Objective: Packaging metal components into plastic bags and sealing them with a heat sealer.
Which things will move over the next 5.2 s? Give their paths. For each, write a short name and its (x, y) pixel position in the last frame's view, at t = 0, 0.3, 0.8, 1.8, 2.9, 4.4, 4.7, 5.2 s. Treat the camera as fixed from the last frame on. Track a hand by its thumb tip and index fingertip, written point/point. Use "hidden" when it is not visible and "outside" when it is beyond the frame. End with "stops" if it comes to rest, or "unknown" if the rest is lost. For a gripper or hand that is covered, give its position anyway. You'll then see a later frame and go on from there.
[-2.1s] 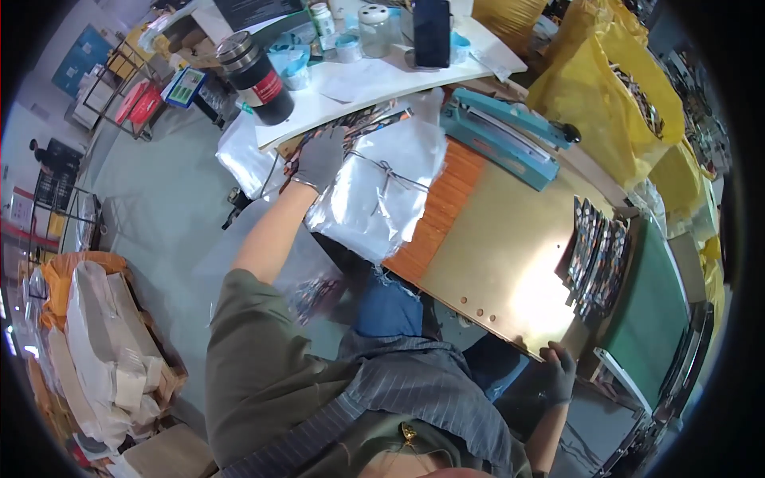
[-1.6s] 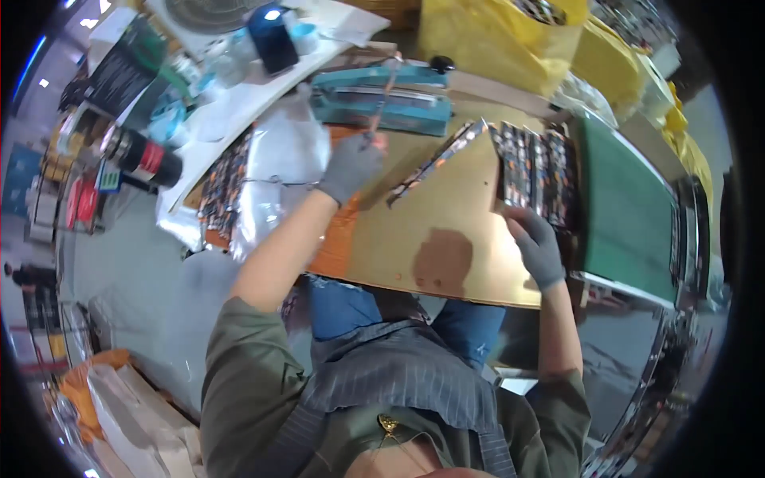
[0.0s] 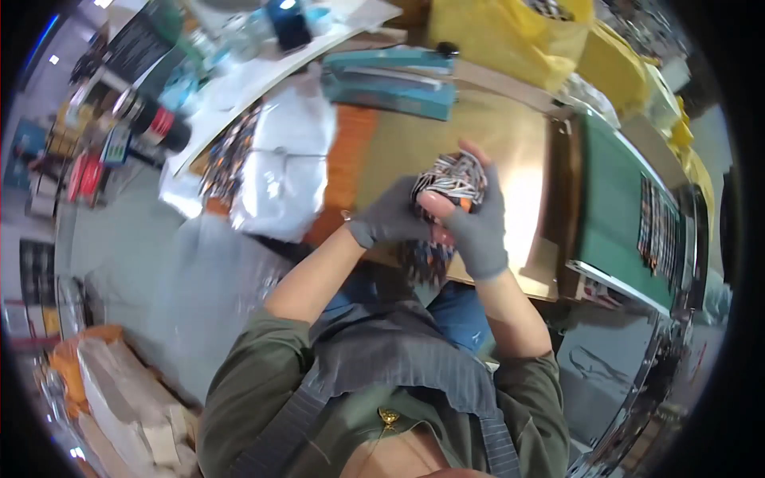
first bundle of patterned wrapped sticks: (440, 215) (386, 302) (375, 298) (451, 306) (434, 317) (463, 172) (462, 181) (412, 183)
small clear plastic bag: hidden hidden (344, 192) (414, 250) (437, 193) (470, 159) (457, 180) (414, 177)
left hand: (450, 233)/(458, 174) (354, 230)/(356, 224) (352, 211)/(352, 209) (431, 204)/(417, 183) (439, 182)/(437, 190) (430, 112)/(439, 109) (449, 140)/(466, 137) (419, 149)/(415, 144)
right hand: (430, 214)/(465, 137) (401, 230)/(389, 227) (375, 217)/(359, 203) (498, 239)/(483, 220) (471, 241)/(447, 200) (552, 154)/(554, 152) (515, 167)/(550, 126) (473, 63)/(484, 64)

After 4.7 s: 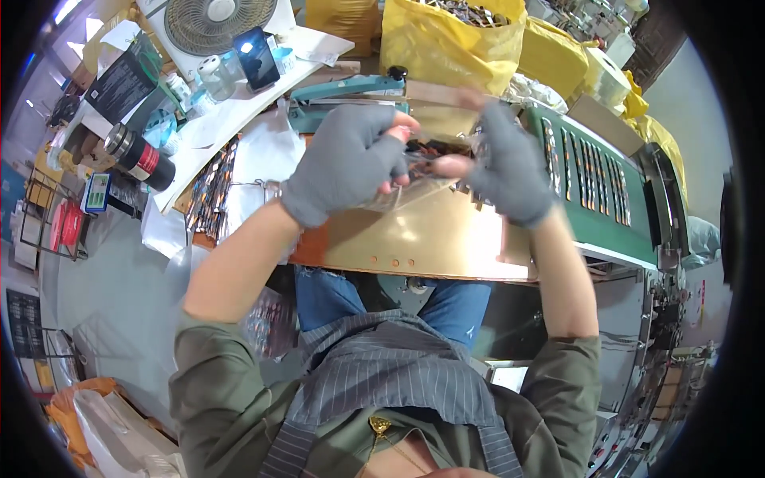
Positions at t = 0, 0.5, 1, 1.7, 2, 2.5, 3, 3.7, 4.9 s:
first bundle of patterned wrapped sticks: (421, 167) (383, 198) (358, 172) (355, 176) stops
second bundle of patterned wrapped sticks: (503, 165) (503, 165) (503, 165) (491, 170) (476, 169) (471, 182) (434, 190) (412, 262) (407, 289)
small clear plastic bag: (418, 173) (383, 192) (358, 170) (355, 168) (350, 177) stops
left hand: (404, 135)/(419, 133) (384, 163)/(380, 161) (357, 131)/(355, 140) (349, 145)/(344, 143) (425, 155)/(397, 133) (460, 161)/(426, 147) (443, 162)/(437, 160) (412, 248)/(426, 234) (372, 177)/(366, 190)
right hand: (462, 148)/(485, 111) (422, 82)/(432, 80) (401, 89)/(408, 93) (459, 134)/(493, 110) (476, 159)/(496, 150) (500, 151)/(520, 156) (444, 157)/(434, 161) (406, 200)/(407, 162) (409, 215)/(386, 189)

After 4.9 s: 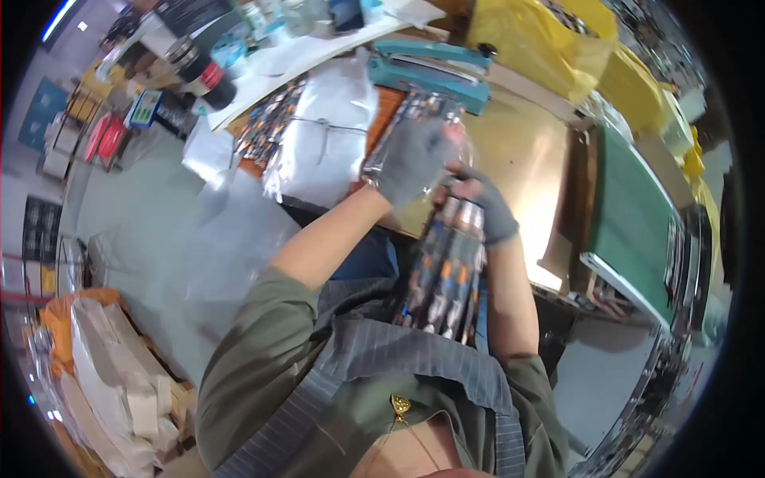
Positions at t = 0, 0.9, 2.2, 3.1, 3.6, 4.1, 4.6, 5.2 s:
first bundle of patterned wrapped sticks: (406, 129) (406, 129) hidden hidden (407, 168) (260, 193) (261, 258) (218, 277)
second bundle of patterned wrapped sticks: (445, 265) (529, 174) (439, 147) (417, 129) (412, 154) (254, 176) (264, 249) (196, 247)
small clear plastic bag: (406, 127) (406, 127) hidden hidden (407, 168) (261, 193) (261, 258) (218, 277)
small clear plastic bag: (452, 155) (530, 165) (441, 144) (416, 130) (412, 152) (257, 172) (265, 249) (194, 248)
large translucent plastic bag: (239, 239) (239, 239) (239, 239) (239, 239) (239, 239) (232, 261) (251, 281) (252, 275)
left hand: (444, 142)/(433, 154) (486, 123)/(476, 125) (453, 131)/(452, 116) (411, 109)/(405, 112) (401, 139)/(390, 144) (179, 250)/(160, 257) (182, 314)/(190, 304) (196, 299)/(211, 306)
right hand: (470, 189)/(451, 158) (588, 161)/(586, 157) (487, 76)/(497, 84) (477, 66)/(484, 73) (425, 169)/(426, 163) (289, 165)/(274, 169) (280, 249)/(260, 232) (222, 257)/(209, 227)

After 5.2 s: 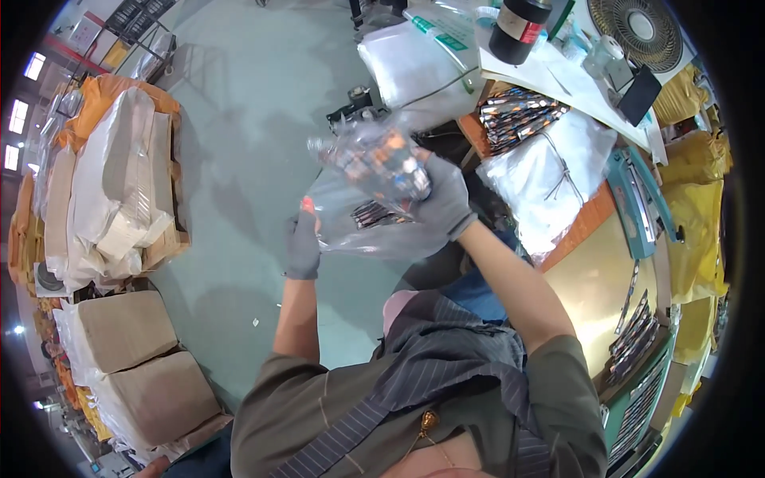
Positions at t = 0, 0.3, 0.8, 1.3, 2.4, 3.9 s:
second bundle of patterned wrapped sticks: (380, 165) (370, 221) (403, 196) (403, 196) hidden hidden
third bundle of patterned wrapped sticks: (632, 338) (632, 338) (632, 338) (632, 338) (635, 335) (625, 312)
small clear plastic bag: (375, 163) (370, 221) (403, 196) (403, 196) hidden hidden
small clear plastic bag: hidden hidden hidden (506, 222) (630, 250) (642, 253)
large translucent plastic bag: (371, 215) (382, 209) (389, 194) (385, 185) stops
left hand: (306, 204)/(316, 221) (293, 213)/(308, 220) (283, 190)/(291, 207) (485, 245)/(476, 239) (620, 287)/(627, 281) (616, 335)/(643, 285)
right hand: (401, 200)/(410, 157) (392, 229)/(388, 197) (441, 190)/(452, 156) (524, 241)/(532, 243) (651, 325)/(665, 339) (633, 335)/(659, 304)

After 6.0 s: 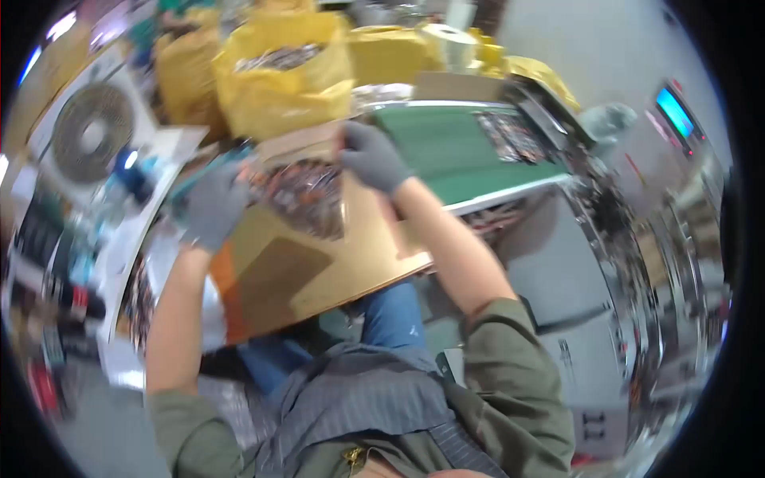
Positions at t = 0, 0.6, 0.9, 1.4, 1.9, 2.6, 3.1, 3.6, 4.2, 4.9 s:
third bundle of patterned wrapped sticks: (305, 197) (244, 251) (237, 259) (227, 244) (229, 246) (242, 253) (243, 263) (227, 251) (219, 252) (244, 249)
small clear plastic bag: (301, 189) (256, 243) (242, 254) (230, 245) (231, 246) (241, 248) (243, 256) (228, 248) (220, 251) (244, 244)
teal heat sealer: (209, 177) (209, 177) (209, 177) (197, 197) (197, 202) (200, 192) (200, 192) (194, 192) (201, 200) (199, 189)
left hand: (244, 173)/(245, 178) (229, 198)/(233, 191) (243, 241)/(240, 232) (219, 219)/(220, 224) (219, 238)/(225, 244) (251, 288)/(244, 289) (250, 264)/(239, 253) (220, 229)/(220, 231) (207, 223)/(209, 226) (250, 279)/(238, 268)
right hand: (336, 155)/(335, 151) (259, 198)/(272, 187) (233, 182)/(244, 181) (223, 154)/(233, 150) (232, 166)/(242, 164) (265, 286)/(267, 264) (237, 215)/(237, 213) (203, 144)/(217, 136) (235, 166)/(242, 164) (256, 283)/(257, 257)

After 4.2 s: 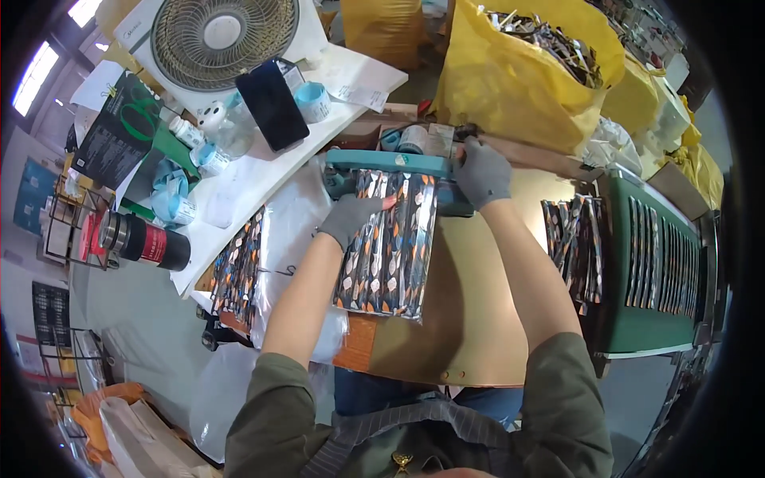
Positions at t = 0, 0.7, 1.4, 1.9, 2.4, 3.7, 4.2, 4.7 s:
third bundle of patterned wrapped sticks: (387, 244) (427, 276) (403, 272) (387, 245) (395, 255) (400, 285) stops
fourth bundle of patterned wrapped sticks: (574, 249) (574, 249) (574, 249) (574, 249) (574, 249) (533, 251) (493, 274) (505, 338)
small clear plastic bag: (387, 240) (429, 268) (405, 265) (387, 241) (397, 248) (400, 280) stops
left hand: (388, 201)/(386, 200) (415, 315)/(405, 290) (408, 252)/(403, 238) (392, 213)/(389, 207) (400, 246)/(394, 220) (531, 236)/(506, 241) (490, 237)/(489, 237) (504, 365)/(512, 309)
right hand: (460, 153)/(468, 155) (419, 325)/(436, 291) (477, 126)/(491, 129) (458, 148)/(466, 150) (457, 249)/(483, 197) (557, 222)/(583, 220) (517, 261)/(500, 244) (504, 368)/(540, 286)

